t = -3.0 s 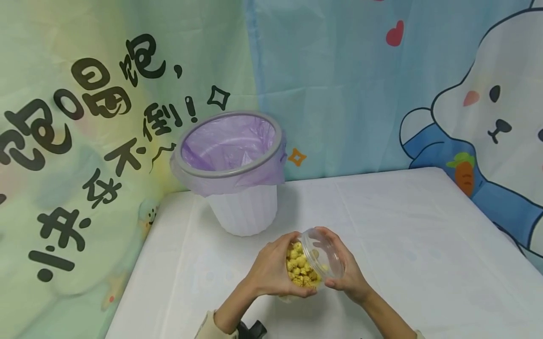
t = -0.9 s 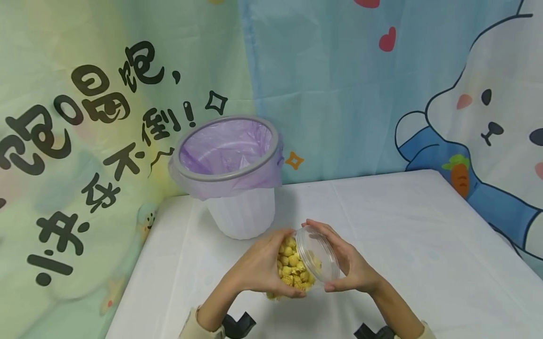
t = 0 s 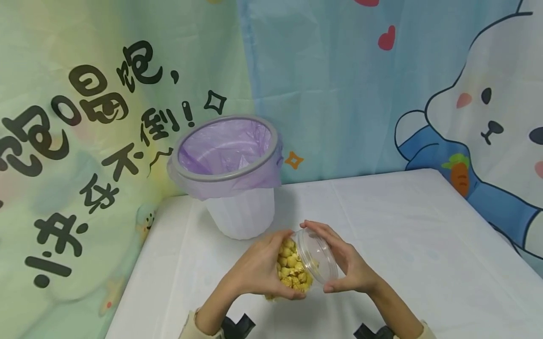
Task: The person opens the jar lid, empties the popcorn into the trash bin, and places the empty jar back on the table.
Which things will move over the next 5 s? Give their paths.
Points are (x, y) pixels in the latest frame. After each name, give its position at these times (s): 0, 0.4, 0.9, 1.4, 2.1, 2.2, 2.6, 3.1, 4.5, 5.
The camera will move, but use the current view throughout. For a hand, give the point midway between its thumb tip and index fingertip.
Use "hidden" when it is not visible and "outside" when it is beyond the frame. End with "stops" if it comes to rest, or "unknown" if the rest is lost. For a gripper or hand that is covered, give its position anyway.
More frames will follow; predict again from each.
clear plastic jar lid: (317, 255) (317, 266) (314, 255) (316, 262) (362, 228) (361, 232) (358, 247) (355, 251) (354, 256) (354, 256)
yellow popcorn: (292, 269) (289, 279) (288, 268) (288, 276) (286, 273) (286, 273) (284, 273) (282, 274) (283, 277) (283, 278)
left hand: (314, 256) (312, 263) (311, 255) (311, 259) (307, 258) (307, 258) (305, 257) (303, 258) stops
right hand: (329, 247) (330, 257) (321, 248) (326, 256) (365, 221) (365, 224) (364, 236) (363, 243) (315, 143) (284, 140)

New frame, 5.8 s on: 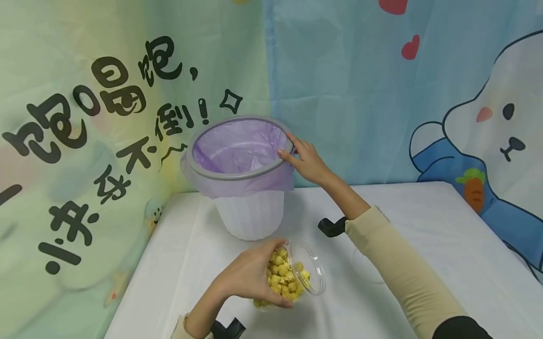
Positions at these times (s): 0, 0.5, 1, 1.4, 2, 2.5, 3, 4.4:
clear plastic jar: (290, 275) (250, 175) (236, 130) (240, 139) (241, 149) (237, 146) (233, 145) (228, 124)
yellow popcorn: (283, 278) (243, 179) (232, 132) (235, 143) (239, 152) (236, 148) (232, 147) hidden
left hand: (305, 261) (271, 171) (256, 132) (259, 143) (258, 149) (257, 143) (255, 141) (255, 133)

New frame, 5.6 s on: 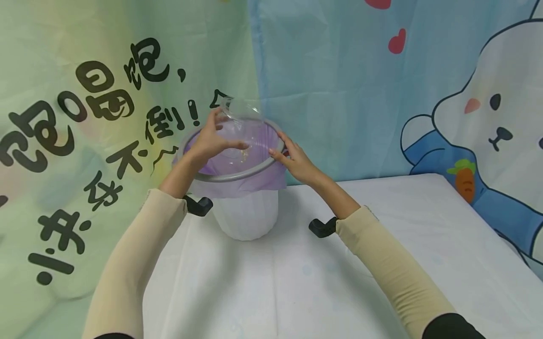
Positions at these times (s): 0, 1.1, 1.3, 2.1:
clear plastic jar: (239, 129) (287, 254) (297, 280) (310, 303)
left hand: (255, 129) (299, 244) (309, 269) (322, 293)

